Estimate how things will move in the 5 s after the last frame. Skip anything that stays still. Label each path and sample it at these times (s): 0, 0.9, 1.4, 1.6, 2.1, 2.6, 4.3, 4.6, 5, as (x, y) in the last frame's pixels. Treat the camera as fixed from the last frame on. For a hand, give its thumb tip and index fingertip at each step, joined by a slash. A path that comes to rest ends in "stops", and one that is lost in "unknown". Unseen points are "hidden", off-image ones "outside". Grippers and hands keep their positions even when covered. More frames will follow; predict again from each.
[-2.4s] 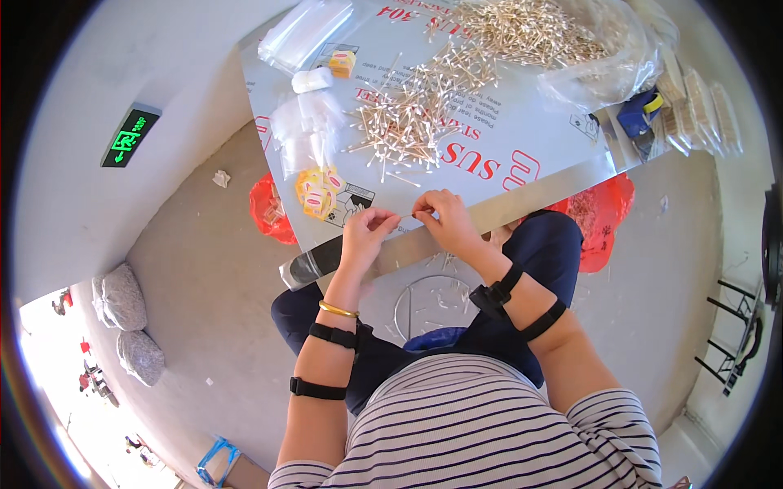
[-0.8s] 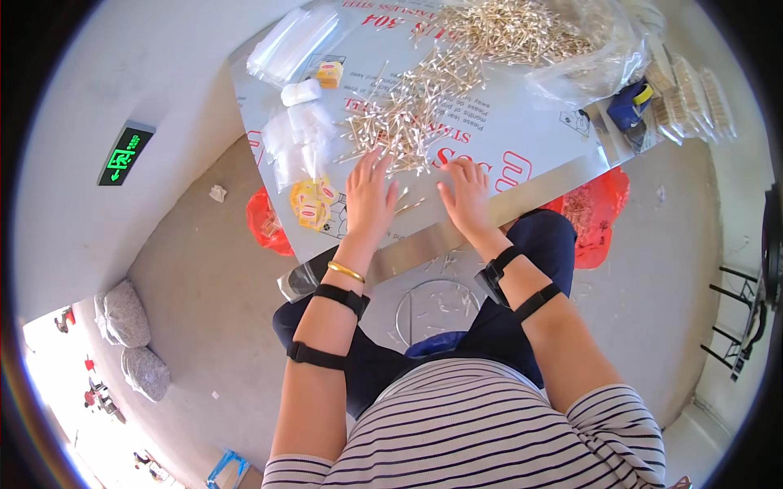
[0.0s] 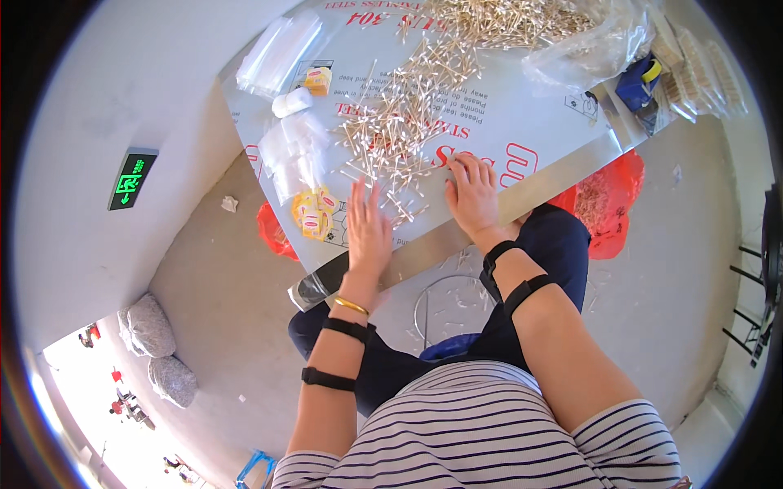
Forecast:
bunch of wooden cotton swabs: (394, 186) (400, 181) (402, 193) (405, 193) (411, 191) (411, 190) (411, 192) (404, 200) (401, 202)
left hand: (388, 216)/(378, 183) (400, 184)/(369, 155) (385, 200)/(382, 183) (404, 217)/(396, 183) (419, 225)/(400, 185) (417, 226)/(393, 188) (416, 197)/(386, 165) (373, 200)/(380, 178) (373, 191)/(374, 188)
right hand: (450, 183)/(451, 161) (450, 183)/(451, 162) (449, 183)/(449, 162) (449, 183)/(449, 162) (439, 201)/(428, 171) (431, 193)/(423, 158) (440, 211)/(435, 176) (434, 217)/(431, 196) (435, 209)/(436, 206)

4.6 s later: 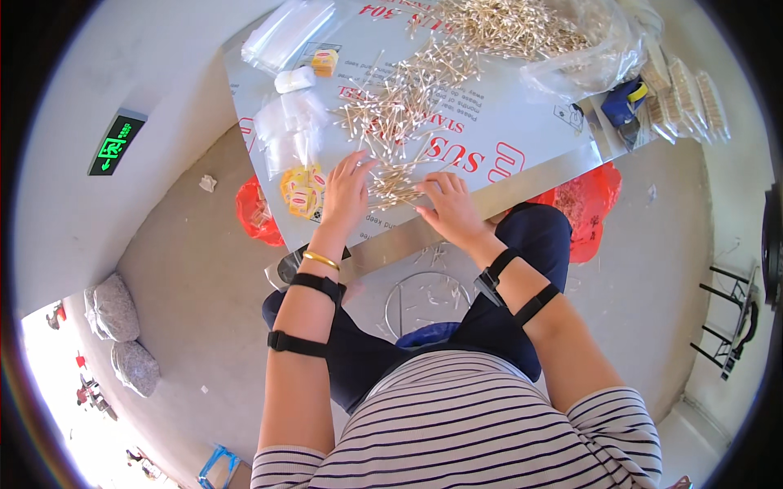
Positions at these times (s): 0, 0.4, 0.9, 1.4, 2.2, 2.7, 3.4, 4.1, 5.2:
bunch of wooden cotton swabs: (393, 186) (390, 188) (401, 182) (409, 190) (413, 187) (412, 189) (408, 188) (395, 193) (395, 193)
left hand: (363, 183)/(373, 162) (364, 175)/(365, 172) (405, 201)/(392, 161) (420, 220)/(398, 178) (424, 204)/(398, 157) (421, 205)/(395, 161) (420, 193)/(391, 157) (365, 158)/(374, 132) (365, 154)/(357, 129)
right hand: (422, 204)/(421, 184) (422, 197)/(424, 194) (417, 190)/(415, 159) (418, 202)/(416, 164) unknown

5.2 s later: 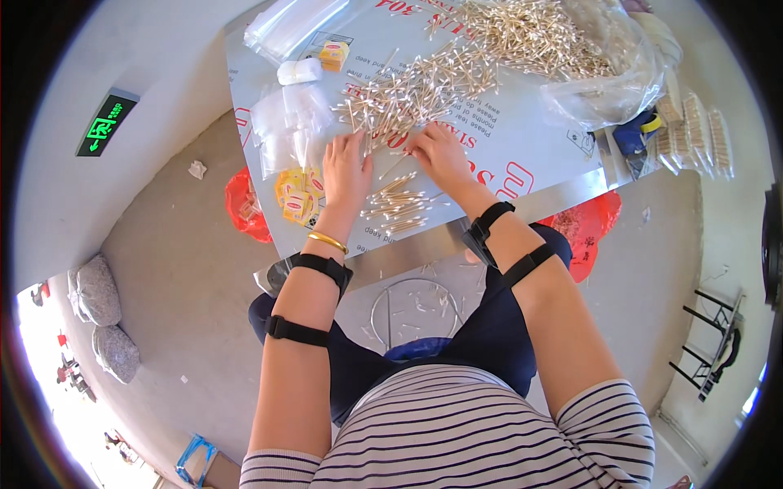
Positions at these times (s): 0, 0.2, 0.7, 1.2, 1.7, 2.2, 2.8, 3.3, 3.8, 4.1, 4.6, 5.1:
bunch of wooden cotton swabs: (395, 205) (395, 205) (406, 200) (404, 199) (400, 195) (401, 191) (396, 198) (409, 186) (407, 188) (409, 187) (410, 184) (411, 179)
left hand: (367, 159)/(362, 131) (376, 156)/(385, 135) (407, 182)/(387, 143) (407, 173)/(391, 132) (397, 174)/(380, 139) (388, 170)/(378, 138) (367, 178)/(363, 142) (399, 184)/(384, 146) (410, 173)/(379, 134) (409, 175)/(380, 135) (415, 189)/(394, 149) (416, 178)/(392, 136)
right hand: (414, 152)/(411, 149) (403, 161)/(401, 157) (413, 147)/(403, 136) (435, 146)/(431, 142) (405, 141)/(403, 136) (408, 150)/(402, 141) (384, 159)/(375, 153) (444, 145)/(433, 135) (415, 175)/(413, 136) (428, 166)/(428, 129) (415, 147)/(402, 124) (435, 142)/(420, 123)

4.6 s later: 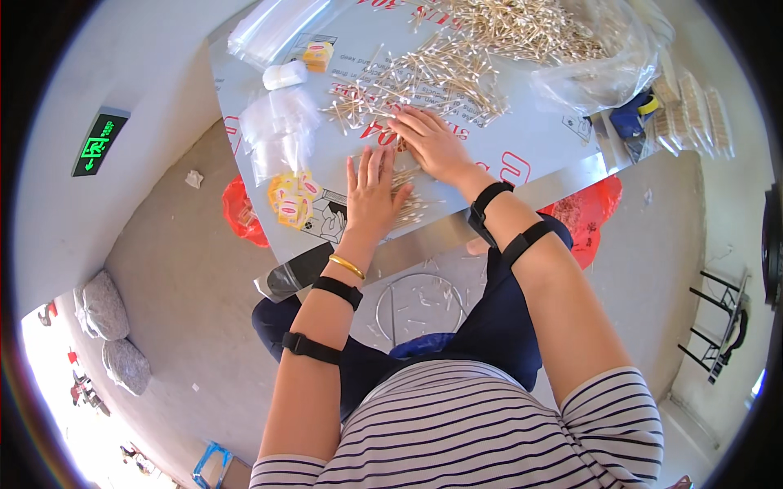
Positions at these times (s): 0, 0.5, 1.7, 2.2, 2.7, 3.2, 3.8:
bunch of wooden cotton swabs: (404, 181) (405, 176) (399, 189) (397, 188) (383, 192) (381, 194) (385, 184)
left hand: (410, 186)/(386, 147) (410, 174)/(383, 133) (400, 175)/(378, 135) (396, 191)/(371, 153) (383, 222)/(351, 189) (382, 230)/(357, 199) (372, 232)/(345, 202)
right hand: (407, 143)/(392, 120) (427, 136)/(410, 118) (406, 145)/(403, 142) (403, 159)/(404, 152) unknown

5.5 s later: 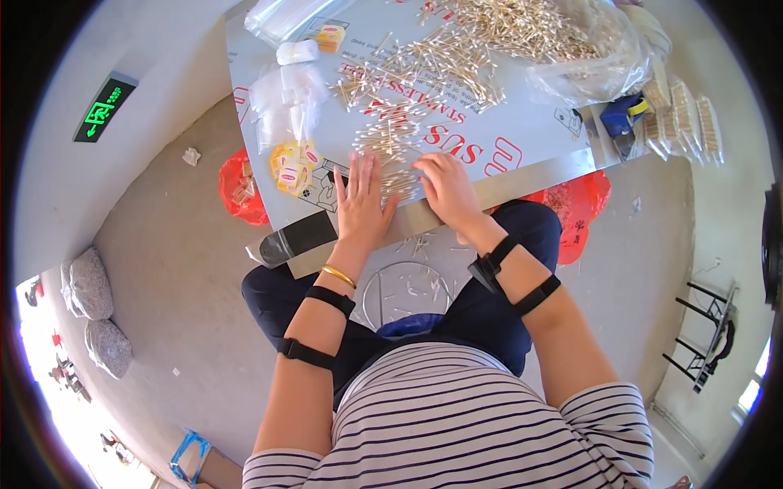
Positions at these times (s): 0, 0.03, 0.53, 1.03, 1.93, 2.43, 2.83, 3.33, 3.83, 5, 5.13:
single wooden cotton swab: hidden hidden hidden hidden hidden hidden hidden (387, 169) (391, 183) (435, 257) (437, 256)
left hand: (397, 194)/(375, 157) (397, 196)/(376, 158) (391, 220)/(375, 182) (403, 203)/(382, 165) (362, 196)/(349, 171) (358, 177)/(356, 173) (356, 180)/(360, 173) (369, 185)/(369, 172) (380, 187)/(379, 181) (419, 269)/(430, 274) (420, 266)/(434, 275)
right hand: (423, 178)/(417, 167) (424, 182)/(417, 169) (434, 194)/(426, 170) (419, 187)/(411, 167) (407, 164)/(405, 163) (407, 168)/(404, 167) (424, 168)/(420, 162) (411, 164)/(408, 159) (403, 182)/(403, 176) (451, 250)/(439, 245) (459, 242)/(444, 239)

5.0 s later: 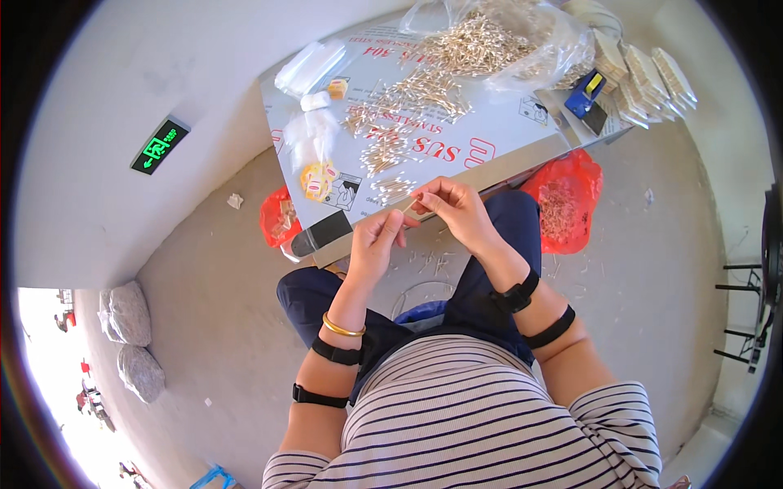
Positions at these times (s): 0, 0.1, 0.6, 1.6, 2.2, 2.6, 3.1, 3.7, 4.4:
bunch of wooden cotton swabs: (388, 166) (388, 166) (388, 166) (388, 166) (386, 180) (385, 182) (387, 184) (388, 184) (396, 180)
single wooden cotton swab: (411, 205) (413, 205) (427, 195) hidden hidden hidden hidden hidden hidden
left hand: (399, 212)/(413, 225) (398, 209)/(417, 226) (409, 206)/(422, 218) (384, 212)/(359, 189) (393, 211)/(366, 190) (389, 212)/(360, 190) (396, 214)/(364, 192) (400, 211)/(369, 189) (411, 216)/(392, 188)
right hand: (421, 196)/(413, 196) (427, 190)/(418, 193) (453, 180)/(447, 181) (429, 190)/(424, 177) (415, 189)/(406, 172) (424, 189)/(417, 171) (404, 216)/(416, 178) (405, 217)/(413, 179) (404, 217)/(410, 180)

